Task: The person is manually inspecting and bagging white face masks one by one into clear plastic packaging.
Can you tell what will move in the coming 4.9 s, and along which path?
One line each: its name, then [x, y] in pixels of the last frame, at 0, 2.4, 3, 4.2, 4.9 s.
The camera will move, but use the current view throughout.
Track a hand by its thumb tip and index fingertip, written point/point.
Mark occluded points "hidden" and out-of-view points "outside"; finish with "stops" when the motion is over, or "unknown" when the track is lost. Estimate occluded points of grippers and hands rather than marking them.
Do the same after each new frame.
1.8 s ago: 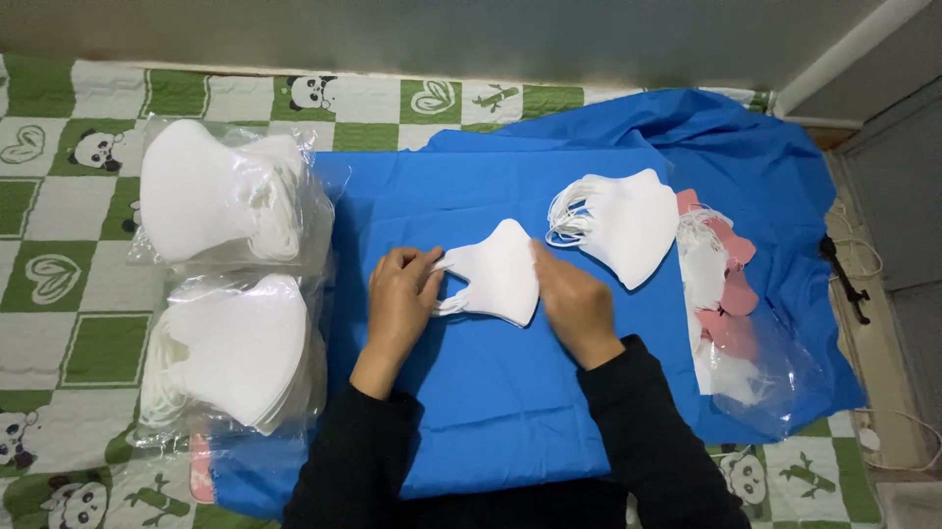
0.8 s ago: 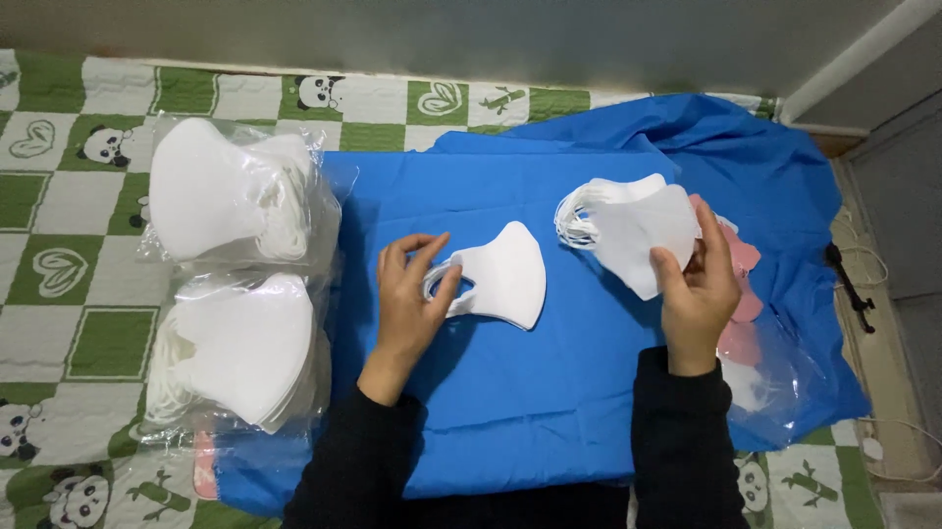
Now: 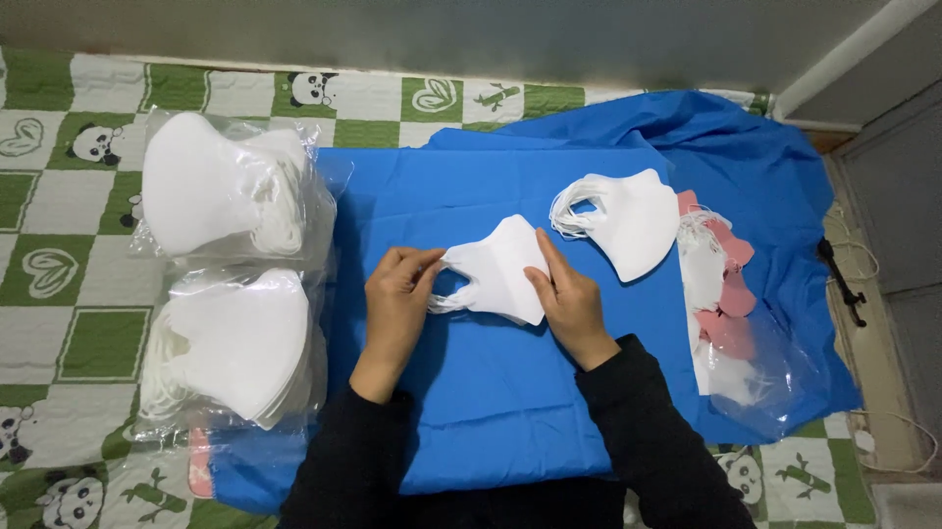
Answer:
white face mask: [634, 225] [652, 217] [540, 258] [501, 272] [501, 272]
right hand: [527, 269]/[538, 226] [676, 224]/[700, 199] [575, 258]/[596, 219] [569, 252]/[576, 227] [644, 244]/[695, 224]

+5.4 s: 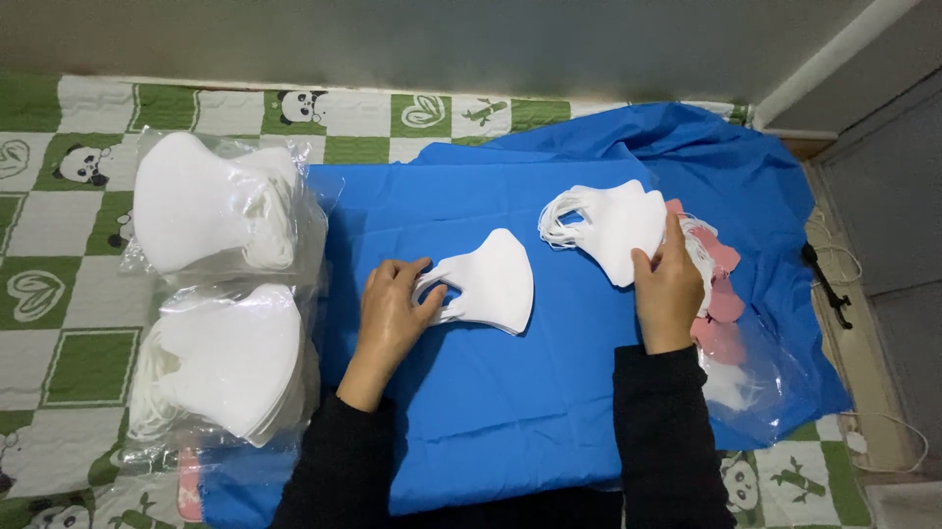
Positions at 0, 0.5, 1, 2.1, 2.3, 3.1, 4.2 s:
white face mask: [623, 232] [619, 239] [505, 269] [488, 281] [491, 280] [491, 280] hidden
white face mask: hidden hidden [626, 228] [626, 228] [626, 228] [620, 231] [519, 281]
left hand: [443, 292]/[427, 264] [454, 285]/[425, 243] [444, 286]/[442, 261] [427, 287]/[434, 270] [436, 289]/[429, 260] [443, 288]/[421, 256] [455, 291]/[455, 271]
right hand: [640, 251]/[674, 216] [639, 249]/[645, 247] [541, 283]/[552, 235] [520, 291]/[518, 261] [567, 264]/[569, 246] [632, 250]/[664, 226] [564, 267]/[564, 243]

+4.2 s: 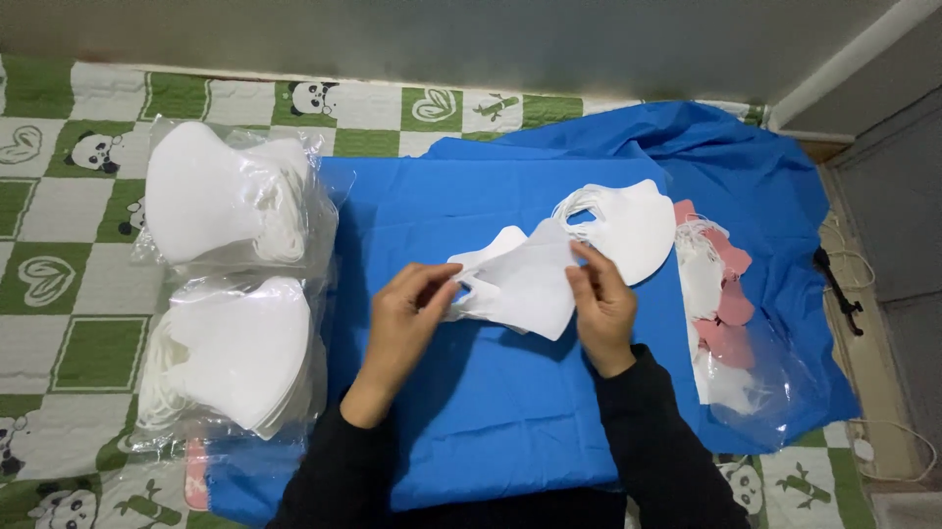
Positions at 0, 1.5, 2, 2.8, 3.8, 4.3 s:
white face mask: [527, 281] [498, 280] [498, 280] [498, 280] hidden hidden
white face mask: [634, 229] [634, 229] [634, 229] [628, 231] [504, 277] [494, 281]
left hand: [462, 289]/[463, 269] [448, 289]/[437, 257] [448, 289]/[435, 261] [450, 289]/[436, 261] [453, 292]/[452, 257] [441, 286]/[441, 265]
right hand: [572, 268]/[574, 244] [629, 243]/[646, 223] [635, 253]/[681, 233] [635, 251]/[670, 231] [541, 276]/[547, 243] [534, 276]/[531, 246]

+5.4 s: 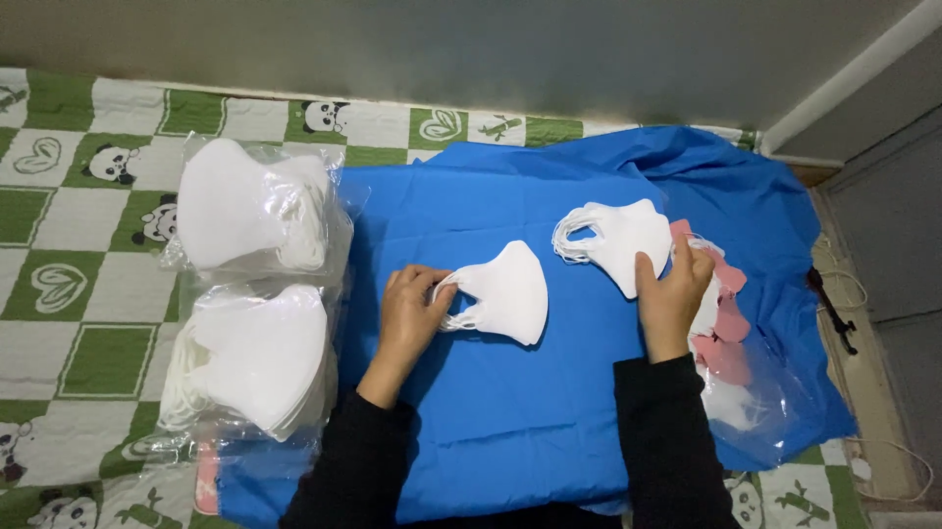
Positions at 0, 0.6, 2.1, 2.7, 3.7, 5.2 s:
white face mask: [630, 245] [627, 244] [607, 260] [504, 291] stops
left hand: [454, 293]/[450, 280] [454, 295]/[450, 280] [482, 300]/[461, 249] [449, 295]/[447, 274] [452, 302]/[452, 276] [457, 302]/[450, 275]
right hand: [638, 254]/[673, 235] [630, 256]/[672, 238] [646, 260]/[655, 252] [542, 284]/[543, 253] [610, 259]/[611, 240] [636, 264]/[658, 254]

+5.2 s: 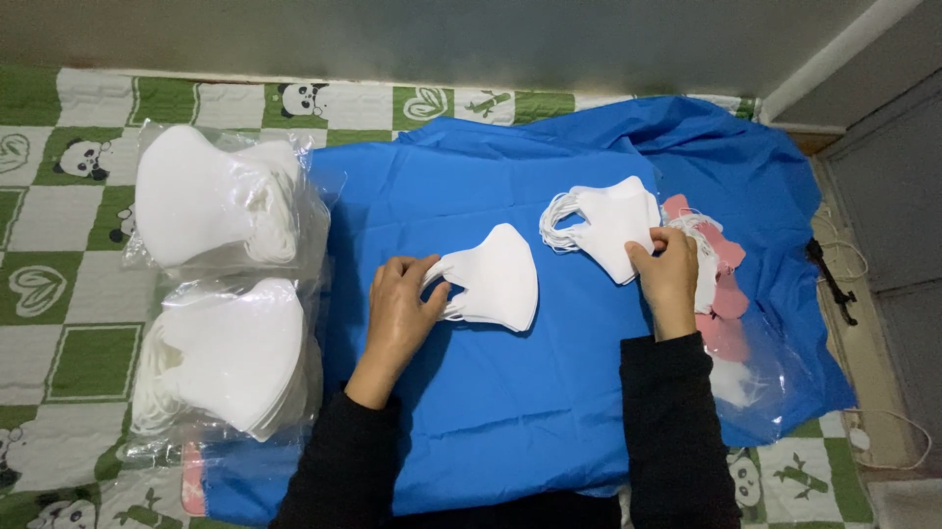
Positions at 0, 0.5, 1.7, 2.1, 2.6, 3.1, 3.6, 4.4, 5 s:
white face mask: [615, 228] [611, 234] [490, 279] stops
white face mask: hidden hidden [619, 227] [619, 227] [619, 227] [622, 229] [621, 229] [624, 225] [595, 255]
left hand: [446, 291]/[437, 264] [455, 282]/[434, 233] [430, 290]/[436, 260] [445, 291]/[429, 253] [452, 294]/[430, 256] [453, 295]/[431, 256] [453, 296]/[431, 256] [456, 297]/[431, 255] [482, 306]/[447, 234]
right hand: [629, 246]/[652, 235] [637, 249]/[663, 217] [522, 281]/[518, 254] [587, 252]/[592, 231] [623, 245]/[663, 229] [628, 245]/[668, 215] [628, 246]/[665, 214] [646, 237]/[669, 219] [636, 261]/[644, 251]

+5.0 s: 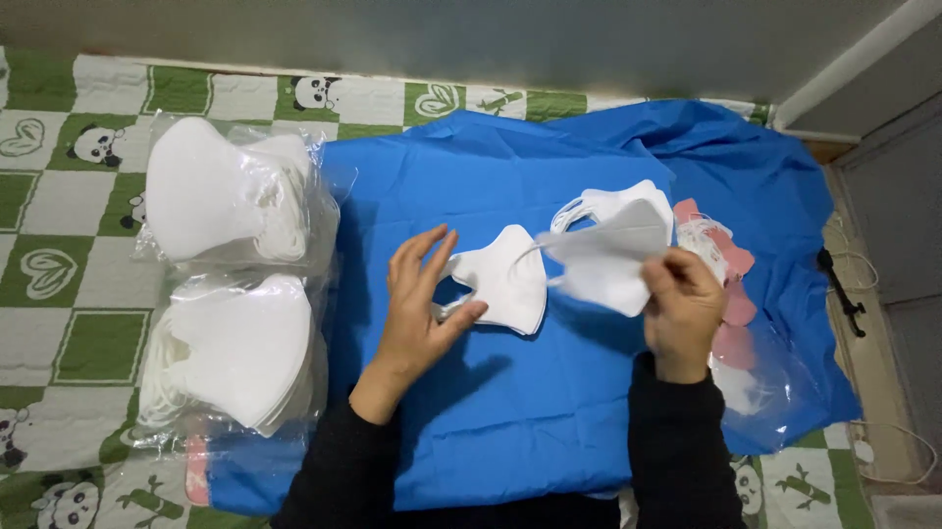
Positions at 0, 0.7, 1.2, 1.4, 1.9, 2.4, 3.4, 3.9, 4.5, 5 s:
white face mask: [609, 259] [505, 278] [500, 280] [501, 280] [508, 274] [508, 274] [508, 274] hidden hidden hidden
white face mask: hidden [632, 232] [632, 232] [632, 232] [632, 232] [632, 234] [565, 286] [509, 281] stops
left hand: [491, 306]/[458, 232] [439, 281]/[445, 259] [438, 284]/[447, 262] [438, 286]/[444, 263] [453, 292]/[437, 257] [453, 292]/[437, 257] [501, 327]/[476, 242] [445, 281]/[447, 257] stops
right hand: [647, 265]/[656, 255] [538, 283]/[543, 247] [532, 290]/[533, 255] [532, 290]/[532, 258] [633, 249]/[681, 229] [633, 252]/[686, 227] [622, 268]/[628, 264] [548, 280]/[549, 253] [539, 282]/[533, 256] [587, 259]/[587, 246]

